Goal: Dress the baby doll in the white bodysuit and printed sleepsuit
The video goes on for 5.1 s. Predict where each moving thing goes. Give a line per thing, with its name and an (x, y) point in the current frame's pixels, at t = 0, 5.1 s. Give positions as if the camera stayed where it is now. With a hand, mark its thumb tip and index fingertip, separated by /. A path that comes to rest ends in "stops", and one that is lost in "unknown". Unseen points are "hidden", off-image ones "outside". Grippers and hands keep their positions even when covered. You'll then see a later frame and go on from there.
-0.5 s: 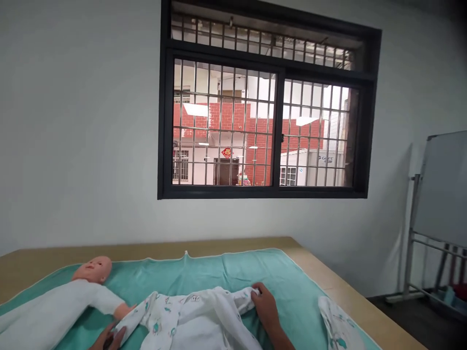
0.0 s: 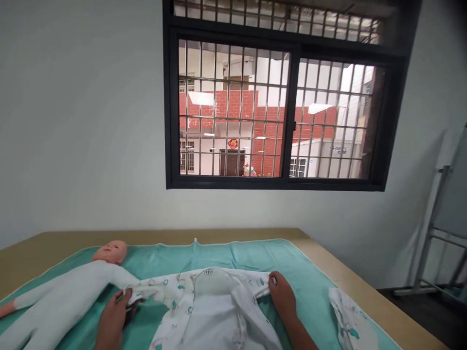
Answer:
baby doll with white cloth body: (73, 291) (220, 301)
white printed long-sleeved baby top: (208, 311) (189, 325)
right hand: (272, 279)/(268, 278) (249, 298)/(242, 278)

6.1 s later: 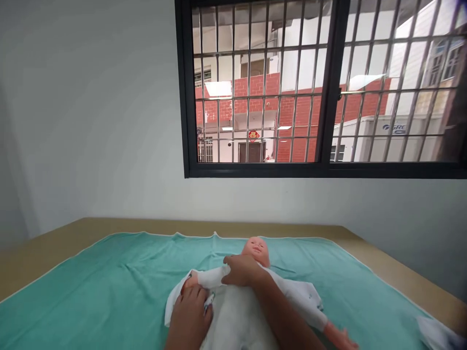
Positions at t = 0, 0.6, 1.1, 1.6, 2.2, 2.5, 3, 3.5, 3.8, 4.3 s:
baby doll with white cloth body: (237, 306) (242, 326) (240, 342) (247, 342) (237, 315) (228, 313) (228, 307) (229, 301) (233, 300) (231, 310)
white printed long-sleeved baby top: (212, 311) (197, 338) (193, 348) (193, 349) (204, 311) (207, 305) (222, 303) (208, 296) (210, 296) (202, 310)
left hand: (206, 307)/(209, 301) (191, 283)/(191, 289) (188, 284)/(188, 288) (183, 280)/(181, 279) (201, 271)/(201, 276) (193, 272)/(193, 274) (203, 272)/(200, 273) (198, 273)/(199, 276) (202, 280)/(202, 278) (198, 288)/(199, 295)
right hand: (226, 284)/(223, 266) (234, 281)/(237, 276) (227, 303)/(218, 286) (227, 300)/(218, 288) (205, 294)/(210, 280) (206, 306)/(212, 283) (206, 298)/(203, 276) (248, 256)/(253, 269) (254, 259)/(256, 284) (250, 288)/(250, 297)

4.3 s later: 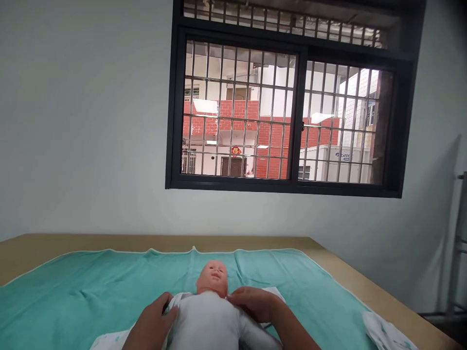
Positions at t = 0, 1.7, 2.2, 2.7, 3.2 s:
baby doll with white cloth body: (207, 326) outside outside outside outside
white printed long-sleeved baby top: (175, 331) outside outside outside outside
left hand: (173, 305)/(174, 314) (153, 334)/(145, 348) (200, 330)/(199, 338) unknown
right hand: (227, 299)/(227, 309) (214, 309)/(207, 317) (214, 312)/(205, 318) (239, 309)/(242, 312) (239, 337)/(243, 319)

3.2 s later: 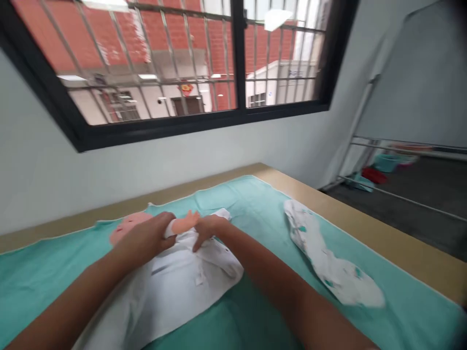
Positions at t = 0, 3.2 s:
baby doll with white cloth body: (123, 294) (113, 298)
white printed long-sleeved baby top: (171, 287) (120, 286)
left hand: (172, 232)/(171, 231) (148, 235)/(152, 231)
right hand: (198, 248)/(202, 237) (122, 306)/(113, 308)

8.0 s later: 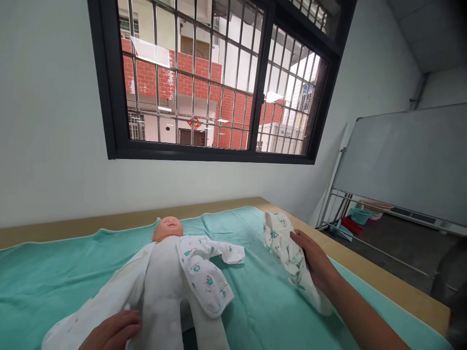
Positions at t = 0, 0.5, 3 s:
white printed baby pants: (295, 261) (176, 347) outside
right hand: (290, 235)/(286, 238) (176, 329)/(186, 336) (269, 279)/(282, 284)

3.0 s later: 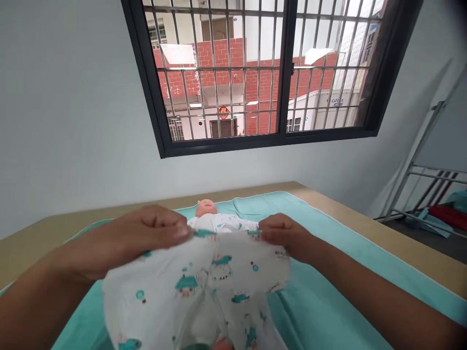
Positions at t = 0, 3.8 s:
white printed baby pants: (204, 287) (244, 272)
right hand: (261, 235)/(279, 243) (252, 264)/(235, 263)

